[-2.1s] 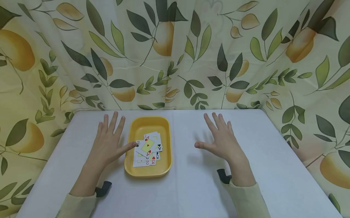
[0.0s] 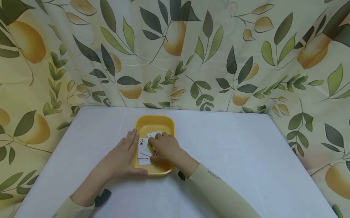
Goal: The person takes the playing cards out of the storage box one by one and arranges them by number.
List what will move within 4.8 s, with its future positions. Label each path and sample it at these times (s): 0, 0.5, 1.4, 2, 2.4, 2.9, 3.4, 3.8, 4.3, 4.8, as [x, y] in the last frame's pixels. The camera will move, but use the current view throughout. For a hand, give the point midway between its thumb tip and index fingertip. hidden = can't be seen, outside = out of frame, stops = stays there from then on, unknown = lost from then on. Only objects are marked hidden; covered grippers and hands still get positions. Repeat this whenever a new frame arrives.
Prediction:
ace of hearts playing card: [151, 148] [151, 147] [166, 129] [182, 121] [185, 121] stops
right hand: [157, 151] [155, 150] [169, 129] [186, 121] [188, 121] [189, 122] [189, 123] [188, 123] [182, 118] [161, 145]

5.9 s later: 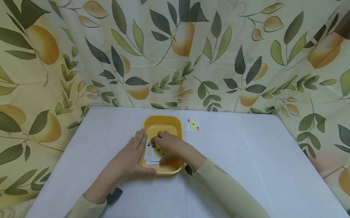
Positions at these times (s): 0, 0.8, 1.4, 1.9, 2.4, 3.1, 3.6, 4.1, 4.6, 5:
ace of clubs playing card: [158, 150] [171, 133] [189, 128] [203, 125] [207, 124] [209, 124] stops
right hand: [162, 152] [175, 134] [193, 128] [206, 125] [211, 124] [213, 124] [214, 126] [213, 126] [194, 127] [178, 138]

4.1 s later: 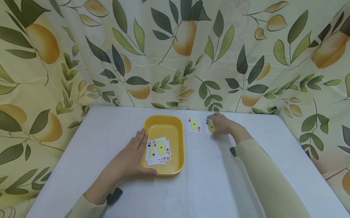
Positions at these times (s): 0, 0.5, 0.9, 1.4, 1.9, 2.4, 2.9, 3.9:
ace of diamonds playing card: [161, 148] [161, 148] [161, 148] [161, 148] [161, 148] [161, 149] [160, 148] [188, 130]
right hand: [215, 127] [195, 127] [179, 138] [167, 149] [164, 150] [164, 151] [164, 149] [192, 130]

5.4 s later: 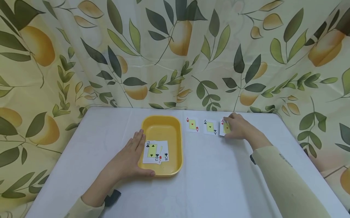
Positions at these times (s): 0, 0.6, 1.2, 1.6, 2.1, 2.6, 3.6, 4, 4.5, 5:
two of clubs playing card: [152, 151] [152, 151] [152, 151] [152, 151] [152, 151] [152, 152] [160, 144] [173, 139] [190, 139] [194, 143]
right hand: [229, 126] [230, 128] [203, 130] [176, 140] [160, 150] [156, 153] [163, 145] [177, 138] [193, 140] [197, 142]

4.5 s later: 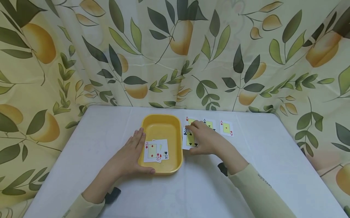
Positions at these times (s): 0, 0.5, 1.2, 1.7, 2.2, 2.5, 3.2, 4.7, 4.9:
two of diamonds playing card: [152, 151] [152, 151] [152, 151] [152, 151] [152, 151] [152, 151] [151, 153] [171, 140] [177, 138]
right hand: [193, 138] [197, 141] [195, 142] [193, 135] [167, 143] [158, 149] [155, 156] [173, 141] [179, 138]

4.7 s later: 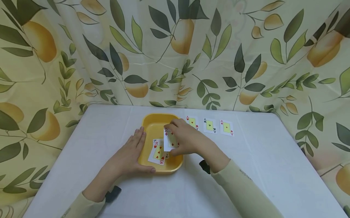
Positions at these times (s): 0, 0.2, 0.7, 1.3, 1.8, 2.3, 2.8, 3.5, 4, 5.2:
two of diamonds playing card: [171, 139] [177, 138] [191, 136] [206, 140] [210, 143] [211, 143] stops
right hand: [173, 140] [179, 137] [193, 136] [207, 139] [212, 142] [213, 143] [214, 144] [195, 137] [168, 147] [159, 156]

